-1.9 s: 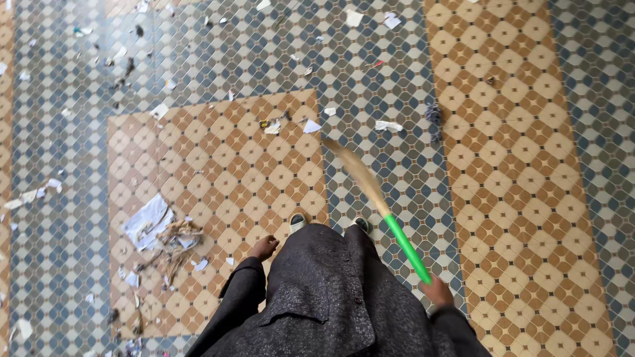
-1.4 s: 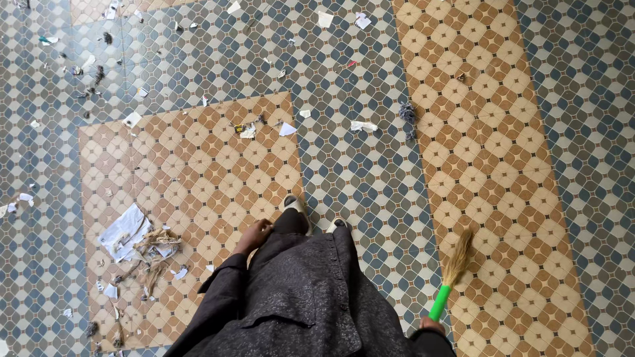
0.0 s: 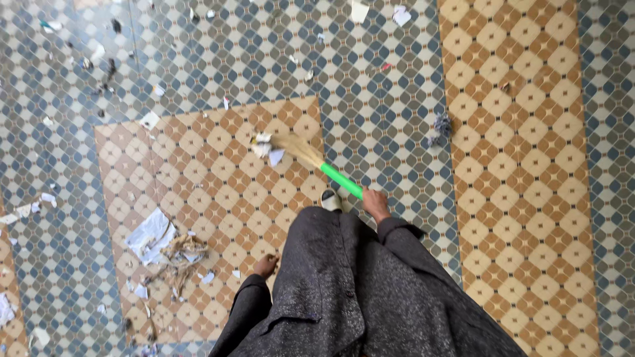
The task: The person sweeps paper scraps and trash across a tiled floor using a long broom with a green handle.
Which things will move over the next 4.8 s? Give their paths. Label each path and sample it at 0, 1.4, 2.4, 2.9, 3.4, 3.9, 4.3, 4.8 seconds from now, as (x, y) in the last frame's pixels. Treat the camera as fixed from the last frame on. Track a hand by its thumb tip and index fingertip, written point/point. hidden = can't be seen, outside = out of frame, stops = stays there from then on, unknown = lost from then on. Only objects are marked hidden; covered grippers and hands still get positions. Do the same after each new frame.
green-handled grass broom: (319, 165) (520, 212) (422, 113) (359, 99) (507, 152) (567, 158) (583, 88) (480, 37)
dark grey rag clump: (440, 129) (440, 129) (408, 87) (289, 122) stops
twisted white paper strip: (262, 142) (213, 182) stops
small yellow wrapper: (255, 140) (244, 159) stops
left hand: (282, 252)/(279, 256) (386, 169)/(378, 168) (337, 162)/(330, 165) (311, 192)/(306, 196) (345, 112)/(340, 114) (372, 131)/(363, 133) (412, 114)/(399, 118) (399, 147)/(387, 149)
right hand: (365, 200)/(364, 188) (490, 234)/(487, 237) (429, 161)/(432, 161) (417, 140)/(420, 126) (483, 205)/(483, 226) (527, 167)/(527, 183) (522, 110)/(527, 120) (467, 81)/(473, 81)

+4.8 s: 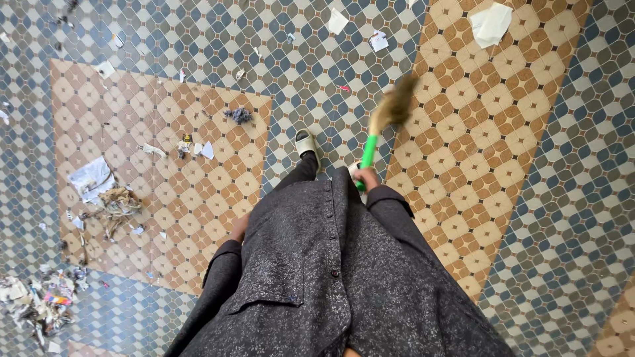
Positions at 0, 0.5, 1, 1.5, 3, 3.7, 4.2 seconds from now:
green-handled grass broom: (375, 132) (273, 98) (395, 147) (500, 164) outside (463, 90) (425, 85)
large cream paper piece: (490, 24) (490, 24) (490, 24) (490, 24) outside (190, 35) (190, 35)
left hand: (262, 213)/(258, 208) (238, 178)/(237, 179) (247, 114)/(246, 116) (284, 109)/(279, 109) (259, 59)/(258, 66) (288, 53)/(285, 58) (271, 114)/(267, 116)
right hand: (347, 172)/(357, 170) (315, 141)/(321, 130) (389, 226)/(393, 236) (464, 184)/(462, 190) (322, 3)/outside (446, 155)/(450, 166) (411, 128)/(413, 135)

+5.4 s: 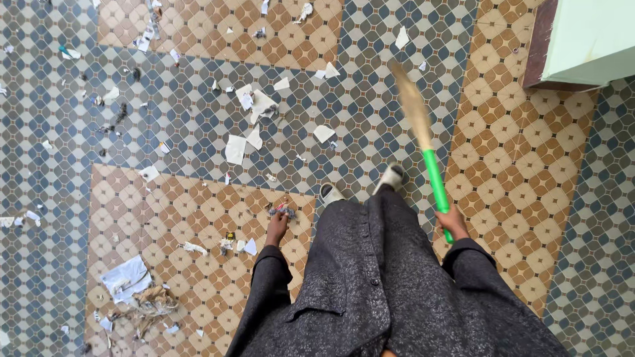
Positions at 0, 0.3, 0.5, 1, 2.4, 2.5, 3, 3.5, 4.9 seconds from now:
green-handled grass broom: (427, 147) (485, 162) (486, 148) (382, 44) (362, 61) (362, 53) (373, 193) (339, 173) (314, 251)
left hand: (289, 209)/(288, 210) (304, 209)/(302, 210) (321, 215)/(318, 218) (350, 180)/(345, 184) (447, 248)/(444, 250) (445, 251)/(443, 250) (522, 251)/(522, 246) (400, 236)/(401, 233) (377, 289)/(380, 286)
right hand: (432, 208)/(441, 203) (471, 210)/(473, 217) (469, 182)/(472, 185) (398, 89)/(404, 92) (401, 72)/(410, 58) (402, 74)/(409, 61) (421, 151)/(406, 143) (363, 138)/(352, 132) (316, 216)/(316, 214)

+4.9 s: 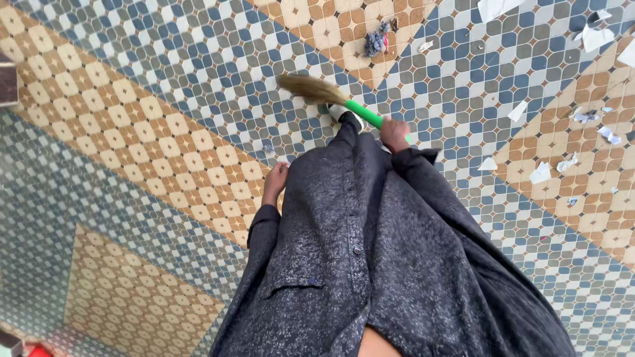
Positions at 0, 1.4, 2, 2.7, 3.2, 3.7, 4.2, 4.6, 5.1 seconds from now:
green-handled grass broom: (344, 101) (323, 31) outside outside outside outside outside outside outside
dark grey rag clump: (376, 42) outside outside outside stops
left hand: (289, 162)/(288, 162) (278, 128)/(278, 128) (310, 40)/(307, 46) (306, 19)/(302, 29) outside outside outside outside outside
right hand: (383, 125)/(385, 125) (364, 59)/(369, 54) (562, 39)/(565, 60) outside outside outside outside outside outside

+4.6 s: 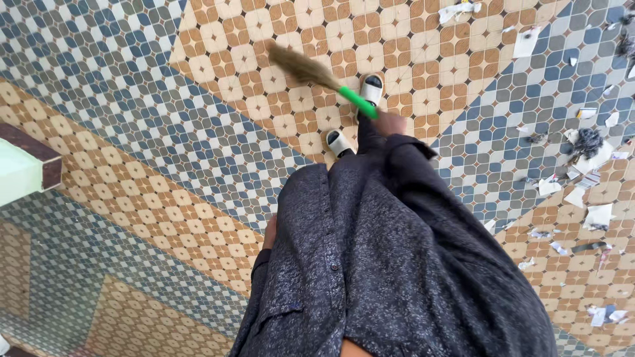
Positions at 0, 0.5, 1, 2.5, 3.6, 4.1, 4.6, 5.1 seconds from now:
green-handled grass broom: (336, 86) (513, 74) (432, 29) outside outside outside outside outside
twisted white paper strip: (457, 11) outside (608, 4) stops
left hand: (281, 210)/(286, 208) (285, 130)/(285, 131) (279, 125)/(280, 129) (213, 62)/(216, 66) (204, 49)/(214, 61) outside outside outside
right hand: (372, 119)/(378, 112) (506, 122)/(513, 126) (453, 114)/(468, 103) (429, 34)/(440, 41) outside outside outside outside

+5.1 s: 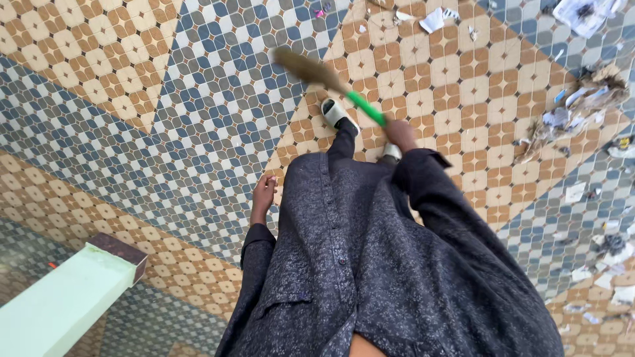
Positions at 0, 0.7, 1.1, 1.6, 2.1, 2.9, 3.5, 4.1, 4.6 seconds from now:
green-handled grass broom: (346, 91) (496, 93) (329, 59) outside outside outside outside outside outside
left hand: (274, 176)/(275, 174) (270, 142)/(270, 141) (288, 147)/(289, 147) (280, 145)/(280, 148) (282, 38)/(282, 42) (239, 13)/(238, 20) outside outside outside
right hand: (382, 122)/(386, 117) (481, 148)/(489, 148) (383, 120)/(389, 100) (349, 25)/(350, 8) (492, 29)/(506, 24) outside outside outside outside

